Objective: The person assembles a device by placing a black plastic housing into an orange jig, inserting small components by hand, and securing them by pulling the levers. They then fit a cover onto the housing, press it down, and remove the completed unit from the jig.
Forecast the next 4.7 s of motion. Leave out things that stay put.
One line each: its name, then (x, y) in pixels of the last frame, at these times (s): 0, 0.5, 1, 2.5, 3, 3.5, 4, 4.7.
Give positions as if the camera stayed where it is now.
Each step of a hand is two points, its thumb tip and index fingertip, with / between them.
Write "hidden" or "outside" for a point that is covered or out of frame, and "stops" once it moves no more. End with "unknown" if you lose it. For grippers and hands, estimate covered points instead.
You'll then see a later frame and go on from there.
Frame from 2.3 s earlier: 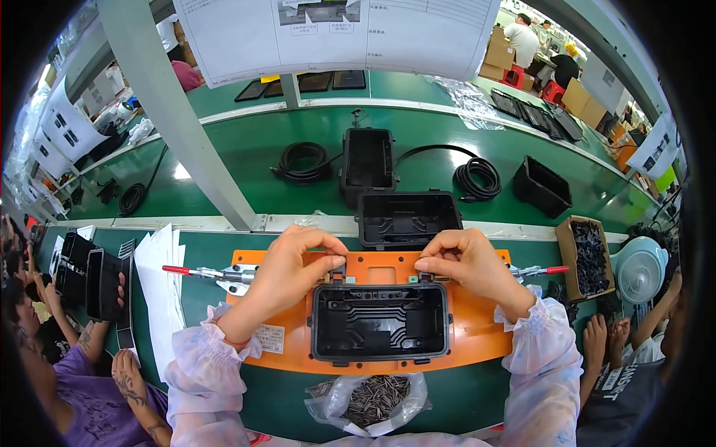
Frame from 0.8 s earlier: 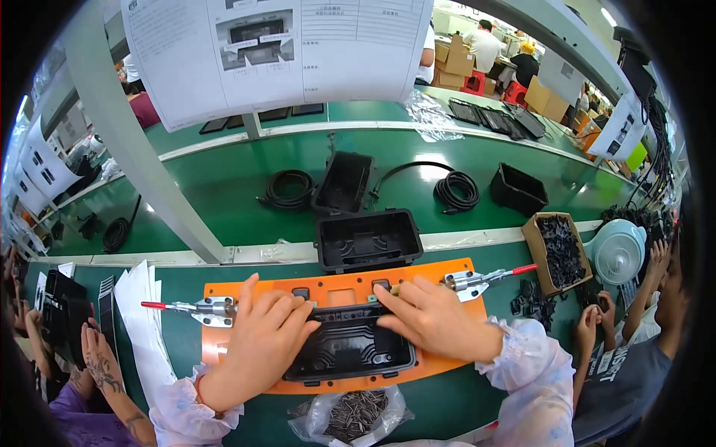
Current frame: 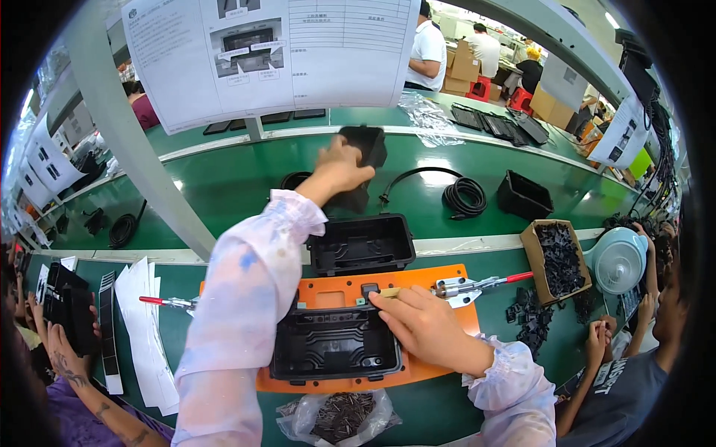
black plastic housing: (358, 162) (376, 210) (362, 213) stops
left hand: (367, 175)/(357, 163) (352, 250)/(356, 231) (362, 269)/(367, 261) (347, 324)/(365, 304) (334, 300)/(357, 283) (288, 251)/(297, 236) (289, 251)/(294, 237) (368, 335)/(377, 300)
right hand: (384, 317)/(374, 295) (404, 307)/(388, 286) (428, 284)/(404, 284) (404, 322)/(381, 294) (351, 431)/(351, 421) (312, 324)/(306, 317) (298, 329)/(293, 312) (525, 259)/(520, 256)

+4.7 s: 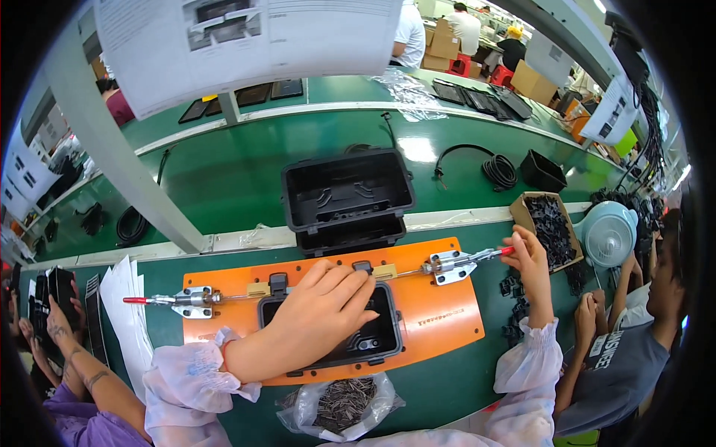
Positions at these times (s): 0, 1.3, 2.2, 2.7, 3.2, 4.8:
black plastic housing: (341, 330) (341, 330) (341, 330) (341, 330) (341, 330) (342, 154)
black plastic housing: (347, 189) (347, 189) (347, 189) (347, 189) (347, 189) (305, 311)
red-handled toggle clamp lever: (509, 250) (441, 259) (441, 259) (488, 252) (512, 249) (516, 252)
left hand: (362, 317)/(369, 280) (134, 286)/(110, 274) (206, 287)/(212, 273) (209, 281)/(208, 268) (126, 283)/(128, 273) (268, 363)/(288, 341)
right hand: (516, 233)/(510, 229) (310, 309)/(289, 290) (303, 309)/(286, 292) (412, 263)/(406, 244) (524, 233)/(526, 225) (353, 165)/(352, 155)

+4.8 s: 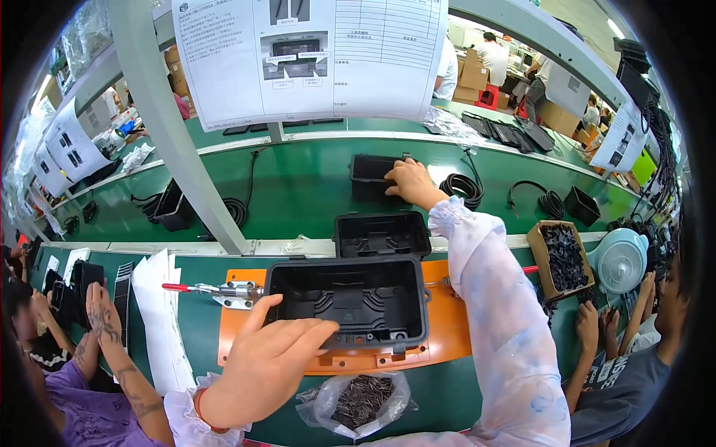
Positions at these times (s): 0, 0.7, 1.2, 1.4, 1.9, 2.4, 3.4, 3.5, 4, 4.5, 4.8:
black plastic housing: (378, 179) (442, 183) stops
black plastic housing: (347, 302) (352, 317) (367, 304) (362, 307) (365, 319) (352, 324) (352, 324) (360, 324) (363, 330) stops
small black plastic latch: hidden hidden hidden hidden hidden hidden hidden hidden (399, 282) (319, 281) (320, 281)
left hand: (305, 348)/(328, 327) (288, 284)/(314, 243) (338, 355)/(346, 324) (339, 365)/(347, 339) (349, 378)/(343, 349) (333, 376)/(330, 352) (338, 376)/(334, 351) (345, 376)/(340, 349) (294, 312)/(290, 291) (307, 306)/(312, 289) (312, 316)/(325, 294)
right hand: (388, 190)/(387, 180) (424, 330)/(407, 319) (391, 354)/(366, 335) (387, 352)/(362, 332) (385, 372)/(375, 334) (515, 314)/(522, 306) (503, 314)/(513, 310) (510, 316)/(517, 310) (414, 276)/(406, 277) (324, 283)/(319, 273) (325, 278)/(321, 272)

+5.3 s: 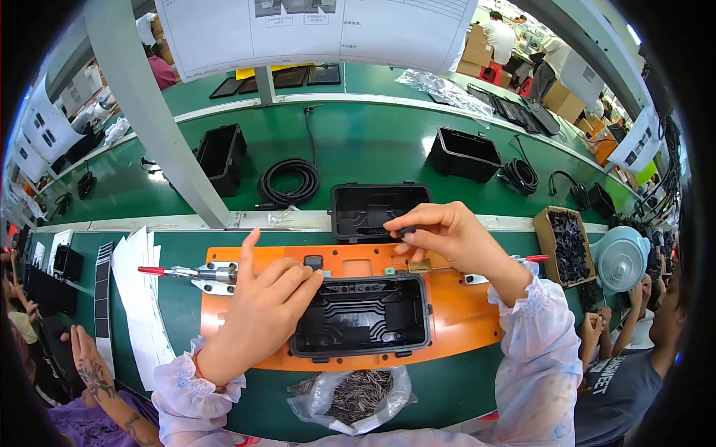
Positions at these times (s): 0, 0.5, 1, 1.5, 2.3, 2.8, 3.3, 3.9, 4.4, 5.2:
small black plastic latch: (404, 232) (408, 228) hidden hidden (404, 252) (399, 265) (400, 259) hidden hidden hidden
left hand: (301, 295)/(314, 276) (298, 300)/(316, 280) (295, 299)/(316, 280) (294, 302)/(312, 282) (294, 298)/(315, 281) (341, 301)/(364, 279) (379, 298)/(402, 273) (387, 294)/(391, 280) (383, 290)/(406, 272) (281, 208)/(294, 193)
right hand: (405, 242)/(387, 233) (417, 234)/(406, 223) (420, 242)/(415, 239) (411, 237)/(405, 218) (406, 259)/(400, 249) (400, 263)/(387, 256) (399, 258)/(389, 248) (358, 405)/(354, 395) (368, 418)/(366, 413) (323, 283)/(307, 266)

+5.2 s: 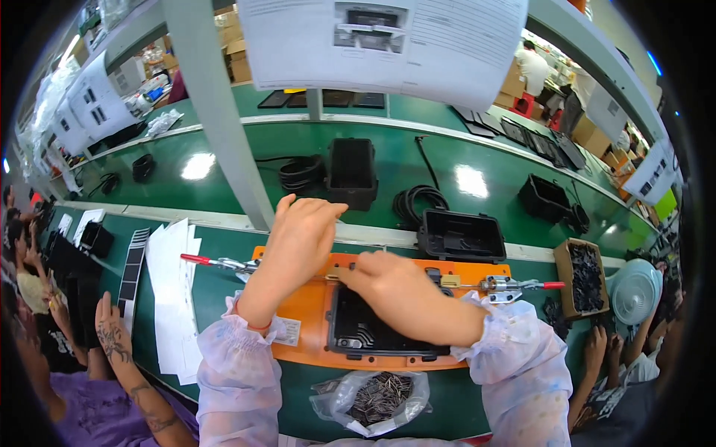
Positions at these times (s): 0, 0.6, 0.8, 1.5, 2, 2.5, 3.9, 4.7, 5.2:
red-handled toggle clamp lever: (196, 258) (196, 258) (196, 258) (196, 258) (196, 258) hidden (191, 248) stops
red-handled toggle clamp lever: (554, 285) (554, 285) (554, 285) (546, 285) (528, 282) (499, 277) stops
left hand: (328, 219)/(340, 206) (402, 302)/(424, 284) (405, 305)/(426, 285) (406, 304)/(424, 287) (406, 304)/(425, 288) (211, 214)/(191, 194) (163, 227)/(176, 215) (151, 231)/(166, 219) (158, 229)/(174, 218)
right hand: (359, 289)/(346, 273) (443, 287)/(442, 277) (453, 296)/(446, 280) (560, 274)/(554, 274) (484, 264)/(482, 259) (412, 299)/(400, 269) (362, 307)/(357, 278) (372, 315)/(356, 281) (368, 307)/(358, 285)

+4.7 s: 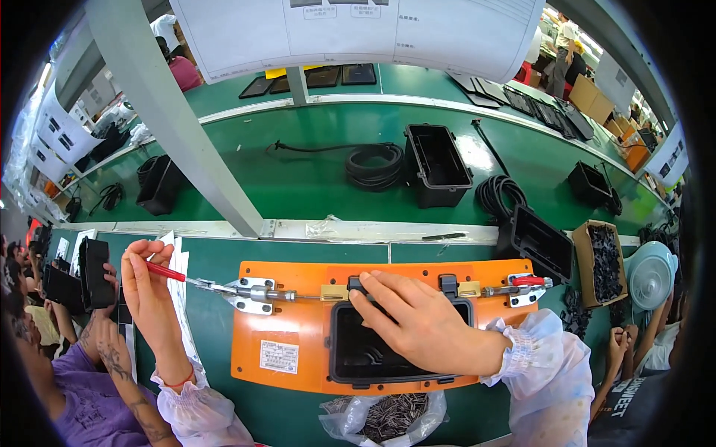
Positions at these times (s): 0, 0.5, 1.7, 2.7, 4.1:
black plastic housing: (394, 343) (394, 343) (394, 343) (394, 343) (403, 327)
black plastic housing: (437, 164) (437, 164) (473, 165) (404, 224) (417, 227)
red-handled toggle clamp lever: (166, 272) (169, 271) hidden hidden (187, 283)
left hand: (129, 258)/(143, 241) (134, 256)/(149, 240) (280, 275)/(286, 253) (288, 277)/(294, 262) (304, 236)/(308, 211)
right hand: (382, 328)/(363, 293) (378, 322)/(365, 297) (472, 202)/(471, 180) (457, 225)/(447, 220) (410, 379)/(414, 347)

